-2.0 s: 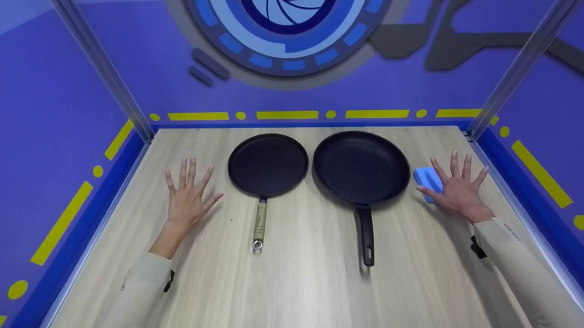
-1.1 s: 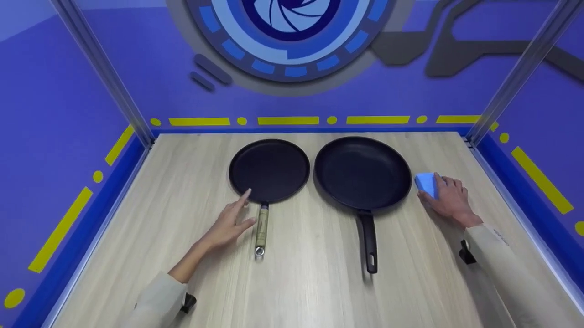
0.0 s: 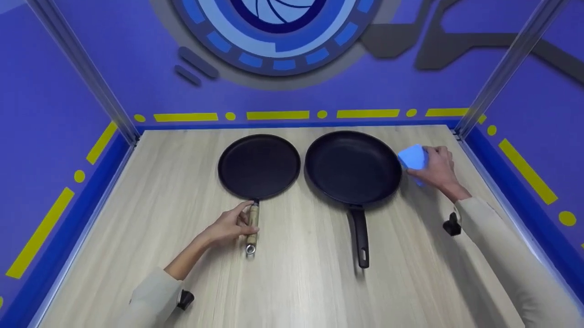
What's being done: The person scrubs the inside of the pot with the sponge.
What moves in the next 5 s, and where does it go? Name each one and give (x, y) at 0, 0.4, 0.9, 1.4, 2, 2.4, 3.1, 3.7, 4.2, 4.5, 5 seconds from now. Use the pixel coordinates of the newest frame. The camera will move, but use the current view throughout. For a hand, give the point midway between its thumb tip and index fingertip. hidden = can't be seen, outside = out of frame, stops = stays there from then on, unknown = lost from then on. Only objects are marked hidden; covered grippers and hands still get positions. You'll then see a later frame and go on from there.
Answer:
blue sponge: (413, 161) (370, 146) (289, 159) (274, 180) (271, 182) (257, 184) (251, 182) (252, 181) (247, 182) stops
right hand: (418, 162) (375, 147) (296, 165) (281, 186) (278, 187) (264, 190) (263, 191) (263, 185) (255, 189) (252, 189) (249, 189)

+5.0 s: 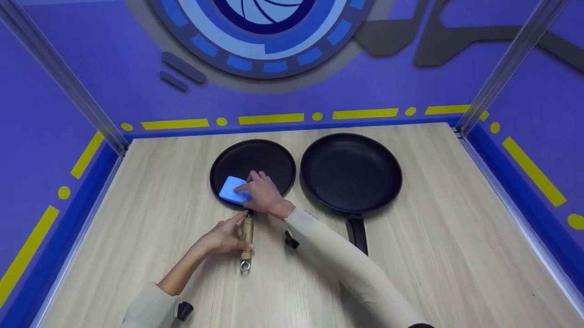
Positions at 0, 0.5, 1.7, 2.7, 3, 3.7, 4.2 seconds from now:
blue sponge: (235, 191) (226, 179) (268, 153) (259, 179) (256, 181) (230, 186) (224, 170)
right hand: (243, 200) (233, 187) (271, 161) (265, 189) (262, 193) (238, 195) (233, 176)

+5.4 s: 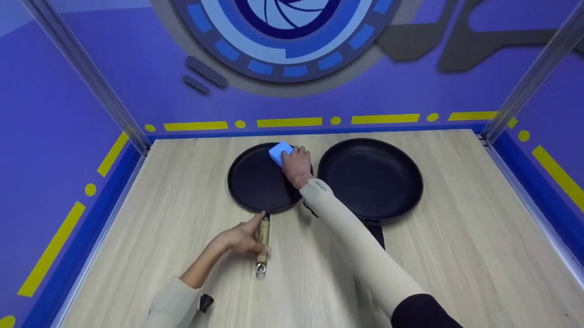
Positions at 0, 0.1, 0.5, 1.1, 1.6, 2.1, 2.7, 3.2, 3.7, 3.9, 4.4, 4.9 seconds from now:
blue sponge: (282, 154) (284, 155) (293, 163) (283, 178) (268, 187) (265, 190) (265, 191) (265, 194) (250, 190) (244, 181) (273, 156) (258, 169)
right hand: (289, 165) (290, 166) (294, 175) (284, 191) (275, 200) (270, 200) (273, 201) (275, 203) (260, 197) (254, 188) (277, 163) (265, 177)

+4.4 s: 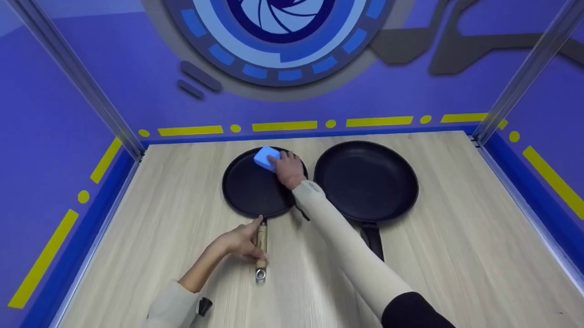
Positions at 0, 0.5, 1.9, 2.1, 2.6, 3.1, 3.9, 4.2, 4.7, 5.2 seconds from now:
blue sponge: (268, 159) (254, 173) (249, 192) (263, 174) (282, 162) (264, 184) (266, 196) (278, 175) (279, 179) (251, 197)
right hand: (273, 167) (261, 181) (257, 201) (270, 185) (287, 174) (274, 194) (277, 201) (287, 183) (288, 187) (261, 206)

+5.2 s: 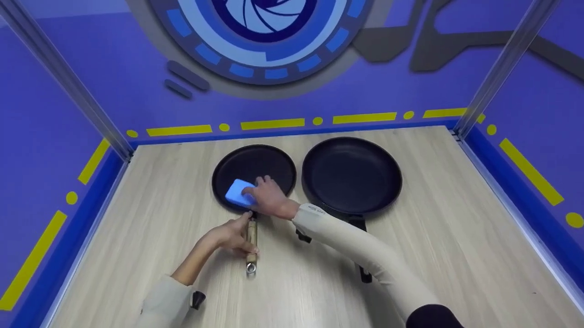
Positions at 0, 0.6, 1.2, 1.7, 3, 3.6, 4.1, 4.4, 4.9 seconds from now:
blue sponge: (241, 193) (258, 192) (268, 169) (264, 185) (335, 161) (344, 168) (343, 168) (338, 179) (326, 184)
left hand: (257, 233) (256, 232) (257, 233) (257, 232) (257, 233) (332, 231) (371, 241) (369, 239) (369, 236)
right hand: (251, 202) (271, 194) (278, 177) (275, 190) (341, 168) (348, 174) (348, 175) (345, 187) (329, 191)

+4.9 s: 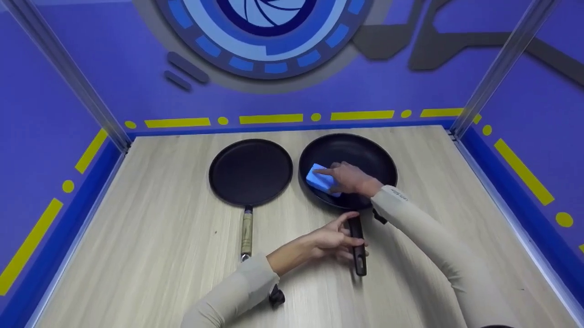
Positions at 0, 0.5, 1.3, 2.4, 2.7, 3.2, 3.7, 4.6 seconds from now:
blue sponge: (322, 179) (327, 153) (367, 162) (349, 199) (333, 193) (317, 175) (323, 153) (334, 172)
right hand: (325, 186) (330, 159) (372, 169) (350, 201) (331, 190) (316, 173) (324, 157) (333, 176)

